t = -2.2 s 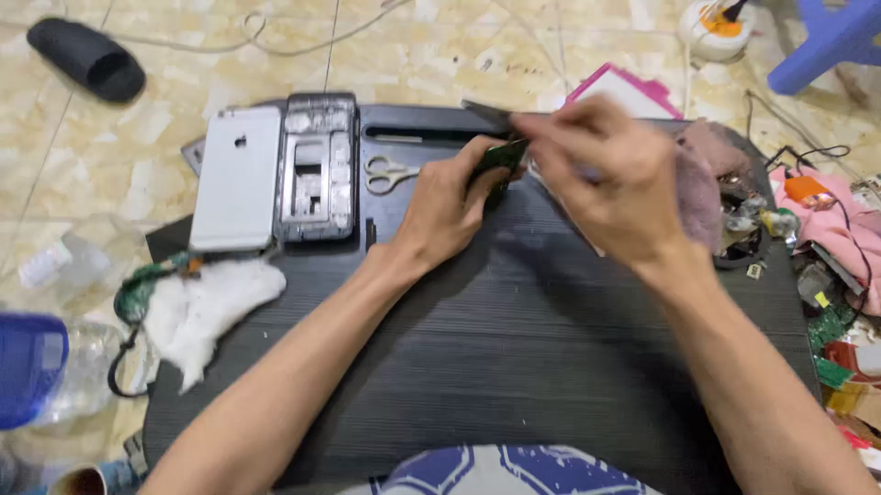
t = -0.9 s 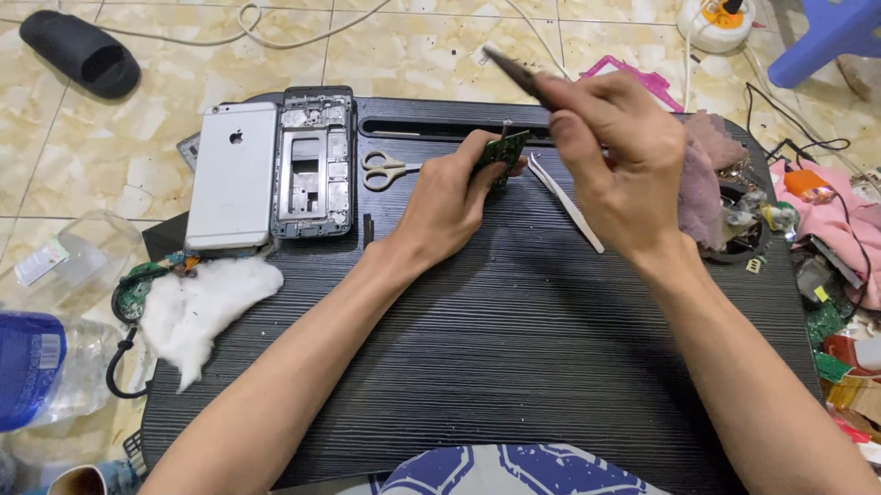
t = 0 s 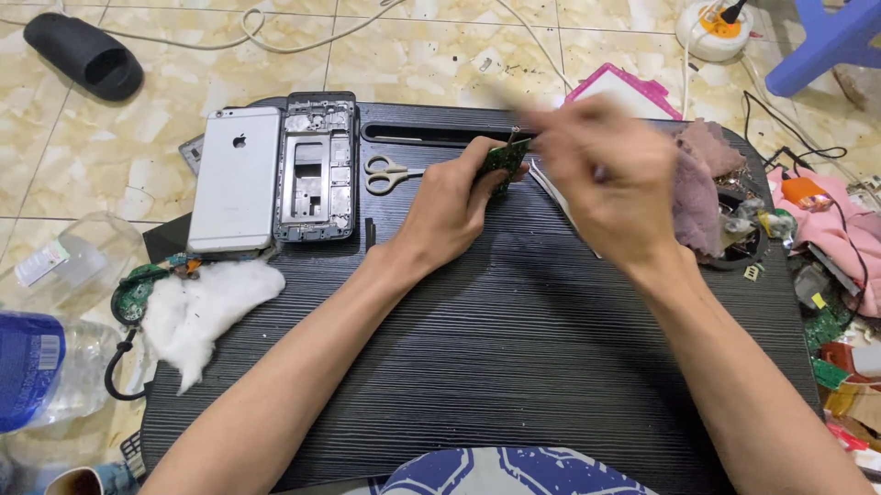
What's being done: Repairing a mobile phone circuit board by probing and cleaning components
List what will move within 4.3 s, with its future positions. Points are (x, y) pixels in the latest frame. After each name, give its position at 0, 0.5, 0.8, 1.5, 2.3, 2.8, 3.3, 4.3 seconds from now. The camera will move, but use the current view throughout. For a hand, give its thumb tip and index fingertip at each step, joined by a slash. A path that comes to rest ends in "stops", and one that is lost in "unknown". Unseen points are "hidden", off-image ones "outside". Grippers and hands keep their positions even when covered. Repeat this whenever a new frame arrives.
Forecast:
green circuit board: (505, 158) (505, 158) (503, 158) (507, 157) (502, 164) (504, 161) (504, 162) (481, 157)
red-handled pliers: (530, 115) (530, 112) (511, 124) (519, 114) (509, 125) (512, 119) (509, 122) (570, 160)
thin metal screwdriver rod: (511, 138) (508, 138) (508, 140) (511, 138) (509, 139) (507, 141) (510, 142) (464, 132)
left hand: (506, 173)/(512, 153) (506, 171)/(511, 154) (502, 171)/(508, 150) (509, 172)/(516, 155) (503, 177)/(509, 150) (507, 172)/(510, 155) (506, 176)/(510, 155) (469, 152)/(478, 122)
right hand: (541, 137)/(527, 111) (548, 132)/(533, 100) (533, 138)/(521, 111) (545, 133)/(534, 106) (528, 144)/(519, 117) (536, 132)/(522, 108) (532, 136)/(519, 113) (572, 179)/(567, 145)

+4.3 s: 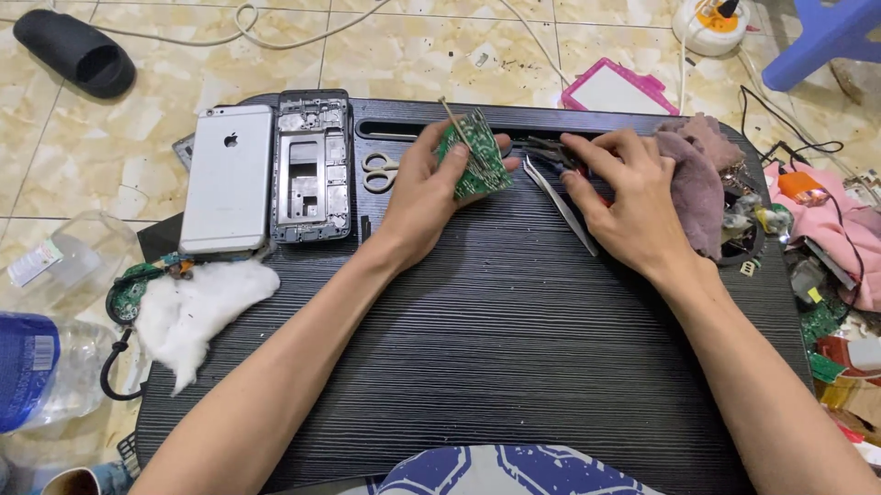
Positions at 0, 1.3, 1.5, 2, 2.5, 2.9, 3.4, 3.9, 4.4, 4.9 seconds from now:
green circuit board: (475, 154) (497, 188) (496, 189) (493, 184) (488, 180) (492, 186) (486, 184) (467, 159) (459, 146) (461, 148)
red-handled pliers: (564, 157) (623, 168) stops
thin metal screwdriver rod: (458, 129) (502, 156) (502, 161) (501, 159) (502, 155) (497, 160) (494, 165) (490, 170) stops
left hand: (463, 149)/(472, 118) (489, 162)/(509, 149) (493, 161)/(510, 159) (486, 153)/(500, 153) (479, 151)/(493, 147) (485, 158)/(498, 153) (476, 152)/(489, 146) (444, 142)/(452, 125) (437, 142)/(447, 113) (451, 149)/(446, 121)
right hand: (567, 176)/(563, 141) (514, 124)/(509, 109) (509, 131)/(514, 125) (513, 125)/(519, 123) (515, 124)/(529, 125) (500, 129)/(511, 123) (482, 134)/(490, 123) (511, 159)/(522, 148) (499, 188)/(496, 184) (500, 182)/(498, 183)

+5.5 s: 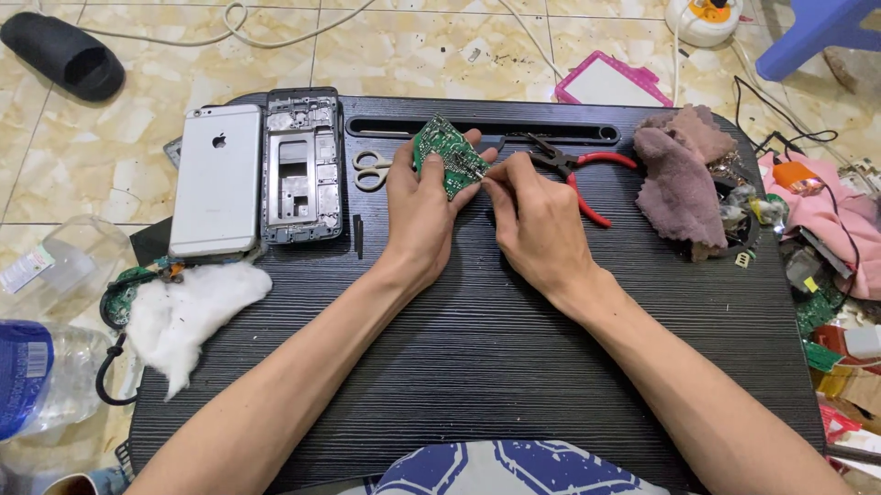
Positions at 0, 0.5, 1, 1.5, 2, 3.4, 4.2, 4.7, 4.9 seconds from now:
green circuit board: (449, 157) (451, 156) (443, 154) (453, 157) (460, 155) (464, 157) (463, 155) stops
thin metal screwdriver rod: (478, 176) (481, 173) (496, 182) (509, 209) stops
silver curved tweezers: hidden hidden (530, 178) (540, 165) (504, 171) (495, 172) (506, 170) stops
left hand: (436, 155)/(433, 131) (439, 154)/(437, 129) (428, 156)/(419, 131) (447, 163)/(428, 130) (463, 173)/(442, 129) (465, 172)/(450, 128) (464, 171)/(448, 129) (469, 170)/(457, 125) (470, 170)/(460, 125)
right hand: (484, 181)/(487, 181) (492, 178)/(490, 177) (509, 198)/(506, 196) (552, 185)/(560, 184) (519, 181)/(511, 169) (517, 184)/(509, 187) (524, 180)/(526, 180) (522, 177)/(519, 172) (525, 179)/(524, 171)

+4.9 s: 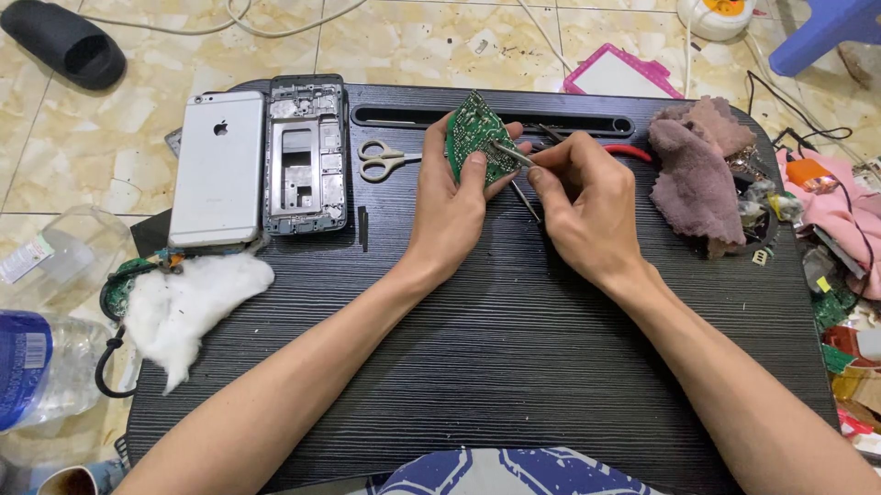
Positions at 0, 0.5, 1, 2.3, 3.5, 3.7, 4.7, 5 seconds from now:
silver curved tweezers: (518, 157) (516, 156) (553, 130) (536, 165) (521, 163) (524, 166) (540, 136) (537, 134)
left hand: (481, 159)/(471, 112) (477, 159)/(468, 112) (475, 159)/(462, 113) (503, 158)/(449, 96) (502, 162)/(454, 102) (499, 162)/(449, 106) (508, 177)/(451, 100) (518, 171)/(464, 105)
right hand: (537, 169)/(537, 161) (535, 169)/(537, 159) (568, 148)/(571, 142) (533, 162)/(529, 150) (526, 161)/(526, 157) (521, 165)/(524, 157) (554, 144)/(550, 137) (555, 140)/(550, 131)

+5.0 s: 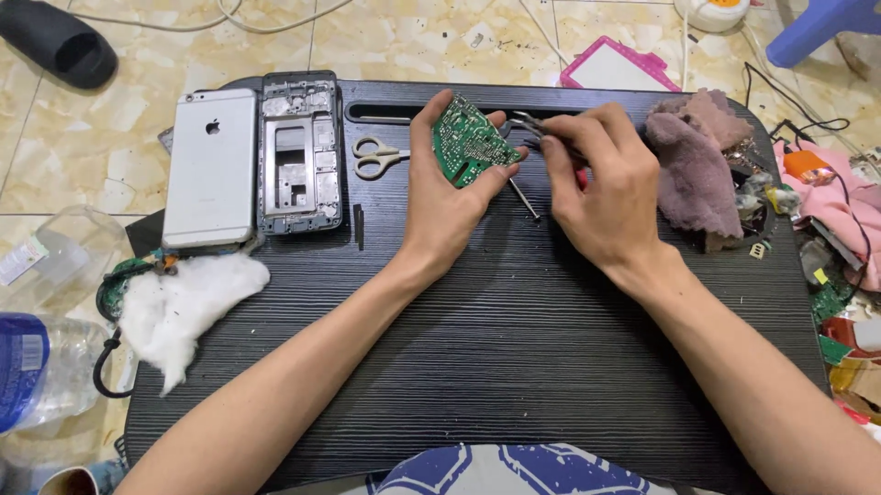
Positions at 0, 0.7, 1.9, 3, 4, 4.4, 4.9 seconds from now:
green circuit board: (471, 142) (468, 141) (476, 139) (484, 136) (487, 138) (494, 140) (494, 141)
silver curved tweezers: (534, 129) (514, 156) (518, 164) (517, 157) (525, 158) stops
left hand: (515, 167)/(459, 100) (502, 158)/(448, 99) (504, 161)/(462, 92) (497, 166)/(454, 88) (512, 158)/(474, 89) (517, 158)/(486, 86) (513, 160)/(485, 96)
right hand: (552, 135)/(547, 125) (522, 156)/(516, 154) (521, 162)/(520, 162) (533, 154)/(521, 152) (531, 166)/(528, 155) stops

